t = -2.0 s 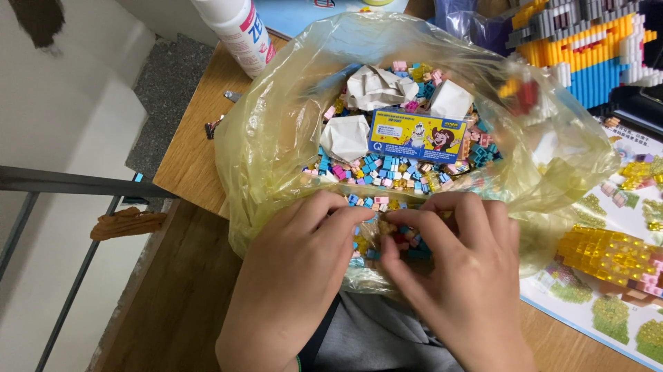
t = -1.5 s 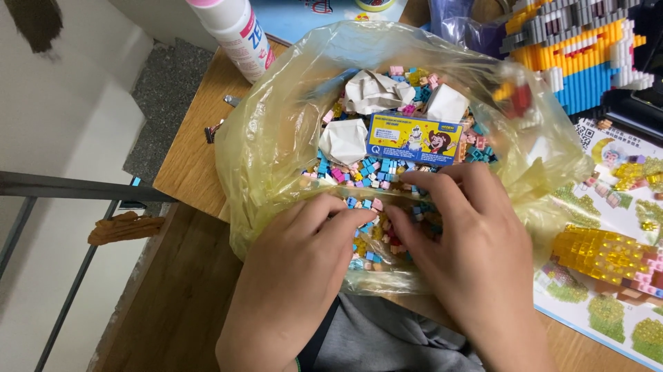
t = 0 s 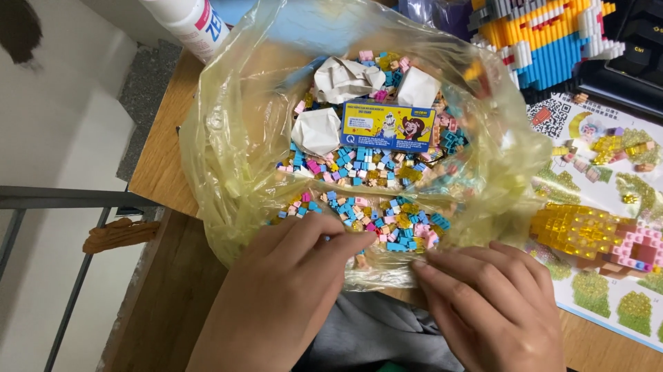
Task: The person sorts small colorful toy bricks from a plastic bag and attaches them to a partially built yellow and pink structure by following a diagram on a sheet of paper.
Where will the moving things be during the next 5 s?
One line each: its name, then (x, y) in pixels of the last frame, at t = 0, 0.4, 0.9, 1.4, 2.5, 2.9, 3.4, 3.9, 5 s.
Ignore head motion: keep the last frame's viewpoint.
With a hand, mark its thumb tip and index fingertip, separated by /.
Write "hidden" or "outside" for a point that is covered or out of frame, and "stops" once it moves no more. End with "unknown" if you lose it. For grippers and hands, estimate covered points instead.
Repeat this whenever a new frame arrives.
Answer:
yellow plastic bag of bricks: (365, 147) (365, 147) (365, 147) (371, 149) (378, 157) (384, 155) (384, 150) stops
tiny translucent yellow brick: hidden hidden hidden hidden hidden hidden (336, 253) (391, 294) hidden
left hand: (339, 259)/(364, 238) (338, 268)/(364, 252) (337, 267)/(364, 253) (337, 268)/(361, 252) (312, 306)/(327, 301) (312, 314)/(319, 313) (318, 302)/(338, 287) (352, 293)/(368, 289) (243, 254)/(267, 224)
right hand: (422, 279)/(419, 265) (422, 277)/(420, 254) (394, 238)/(397, 214) (389, 244)/(396, 212) (358, 250)/(355, 236) (328, 254)/(332, 247) (340, 265)/(342, 241) (388, 308)/(408, 278) (305, 228)/(311, 215)

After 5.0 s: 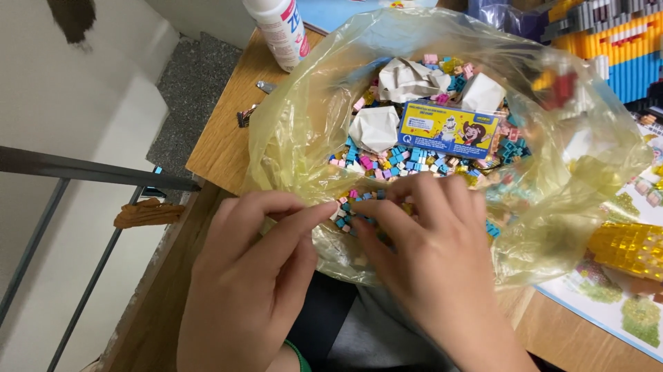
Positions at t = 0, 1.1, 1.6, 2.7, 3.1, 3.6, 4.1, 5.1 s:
blue and yellow cartoon card: (448, 130) (448, 130) (448, 130) (448, 130) (448, 130) (448, 130) (452, 137) (482, 151)
left hand: (303, 233)/(331, 205) (300, 233)/(325, 207) (308, 232)/(329, 210) (303, 247)/(339, 227) (281, 243)/(309, 217) (279, 240)/(307, 225) (279, 237)/(308, 219) (278, 235)/(304, 215)
right hand: (355, 217)/(362, 205) (359, 194)/(375, 186) (352, 200)/(360, 191) (381, 218)/(394, 213) (342, 206)/(341, 194) (314, 218)/(326, 194) (338, 216)/(337, 193) (339, 202)/(337, 181)

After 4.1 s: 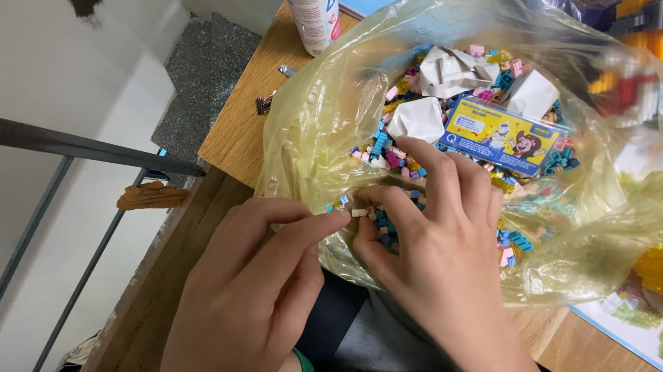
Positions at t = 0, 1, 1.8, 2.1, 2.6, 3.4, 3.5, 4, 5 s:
yellow plastic bag of bricks: (461, 153) (461, 153) (475, 150) (477, 151) (472, 153) outside stops
blue and yellow cartoon card: (499, 137) (539, 155) (539, 155) (539, 155) (542, 167) (513, 162) stops
tiny translucent yellow brick: hidden hidden hidden hidden hidden (410, 199) (421, 206) (434, 215) outside
left hand: (307, 238)/(341, 221) (306, 237)/(337, 216) (335, 208)/(351, 169) (334, 212)/(349, 176) (331, 217)/(348, 183) (350, 211)/(385, 185) (358, 213)/(407, 194) (385, 217)/(429, 204) outside
right hand: (365, 217)/(367, 192) (371, 202)/(370, 178) (381, 147)/(370, 132) (366, 154)/(365, 137) (359, 170)/(369, 158) (428, 202)/(410, 192) (439, 206)/(418, 196) (454, 212)/(432, 203) outside

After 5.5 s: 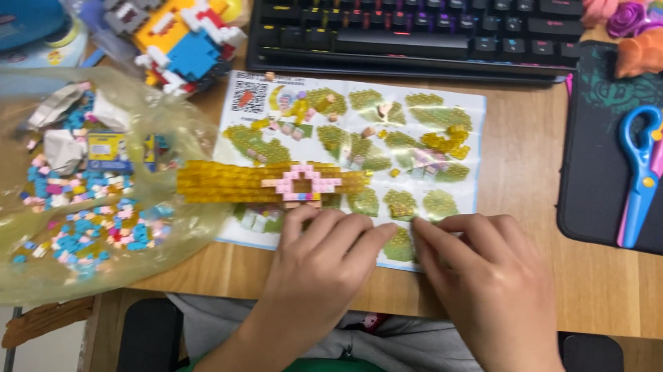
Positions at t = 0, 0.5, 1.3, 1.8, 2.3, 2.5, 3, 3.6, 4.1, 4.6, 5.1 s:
tiny translucent yellow brick: (379, 248) (422, 232) (422, 233) (417, 233) (415, 238) (414, 239) (416, 240) (417, 240) (417, 239) hidden hidden
small translucent yellow brick cluster: (401, 210) (401, 210) (405, 217) (413, 228) (412, 228) (412, 229) stops
left hand: (378, 238)/(389, 227) (378, 227)/(392, 215) (392, 231)/(397, 209) (399, 238)/(405, 223) (398, 237)/(404, 226) (400, 236)/(405, 226) (399, 237)/(405, 226) (400, 237)/(404, 226) (399, 240)/(404, 227) stops
right hand: (419, 231)/(419, 222) (417, 238)/(434, 228) (427, 235)/(430, 226) (424, 236)/(426, 227) (425, 245)/(425, 234) (425, 242)/(425, 234) (427, 244)/(429, 235) (428, 243)/(431, 235) (427, 243)/(431, 235) (425, 246)/(443, 261) (421, 242)/(426, 241)

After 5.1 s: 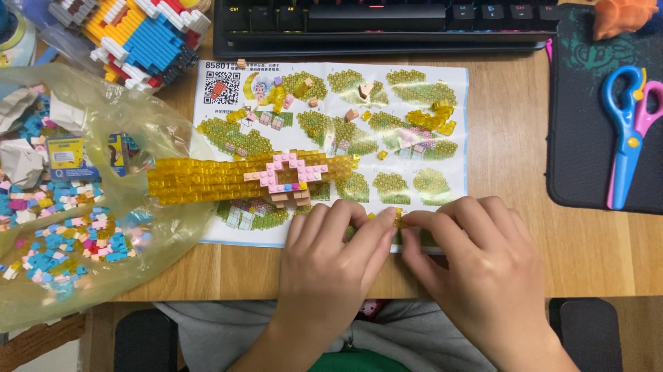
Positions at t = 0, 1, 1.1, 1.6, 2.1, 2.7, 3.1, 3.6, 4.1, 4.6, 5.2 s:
tiny translucent yellow brick: hidden hidden hidden hidden hidden (420, 219) (419, 219) (417, 221) (414, 218) (403, 240) hidden
small translucent yellow brick cluster: (398, 216) (405, 239) (413, 228) (415, 223) (409, 247) (397, 243) (393, 240) (392, 236) (394, 234) (398, 239) (394, 240)
left hand: (389, 226)/(391, 213) (391, 246)/(380, 249) (384, 241)/(375, 249) (371, 232)/(374, 238) (394, 244)/(402, 238) (393, 240)/(397, 236) (392, 242)/(388, 229) (385, 240)/(382, 232) (386, 237)/(391, 225) (384, 236)/(392, 232) (386, 238)/(392, 234)
right hand: (409, 223)/(413, 222) (416, 242)/(423, 242) (424, 233)/(427, 236) (417, 229)/(426, 233) (416, 246)/(425, 245) (419, 224)/(433, 211) (423, 220)/(429, 211) (422, 222)/(429, 218) (416, 219)/(427, 215) (407, 243)/(415, 237) (401, 240)/(415, 238)

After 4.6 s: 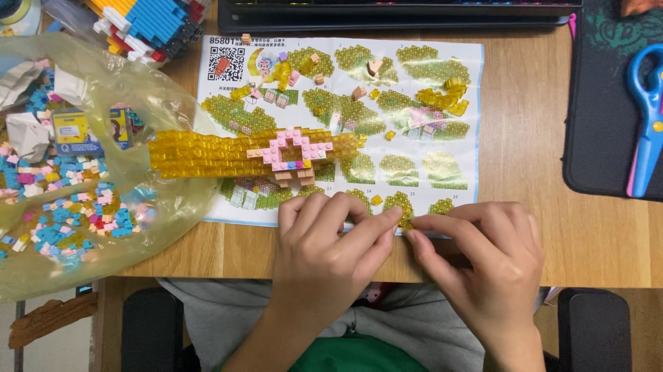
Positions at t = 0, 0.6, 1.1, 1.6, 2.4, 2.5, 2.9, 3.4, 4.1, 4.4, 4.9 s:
small translucent yellow brick cluster: (403, 221) (398, 220) (404, 206) (404, 206) (404, 206) (404, 206) (404, 206) (404, 206) (396, 212) stops
tiny translucent yellow brick: (376, 200) (376, 200) (376, 202) (377, 203) (394, 226) (396, 226) (397, 229) (381, 222) hidden hidden hidden
left hand: (388, 219)/(396, 215) (390, 221)/(396, 216) (376, 218)/(383, 201) (377, 207)/(373, 198) (385, 221)/(392, 213) (387, 225)/(389, 212) (391, 225)/(388, 220) (374, 218)/(374, 214) (374, 216)/(376, 213) (374, 214)/(377, 212) (376, 215)/(373, 218)
right hand: (412, 227)/(421, 221) (406, 224)/(420, 222) (407, 225)/(422, 227) (414, 217)/(412, 201) (400, 227)/(404, 211) (402, 229)/(407, 211) (405, 230)/(406, 218) (409, 208)/(422, 180) (400, 223)/(404, 199) (400, 222)/(403, 198) (408, 224)/(407, 191)

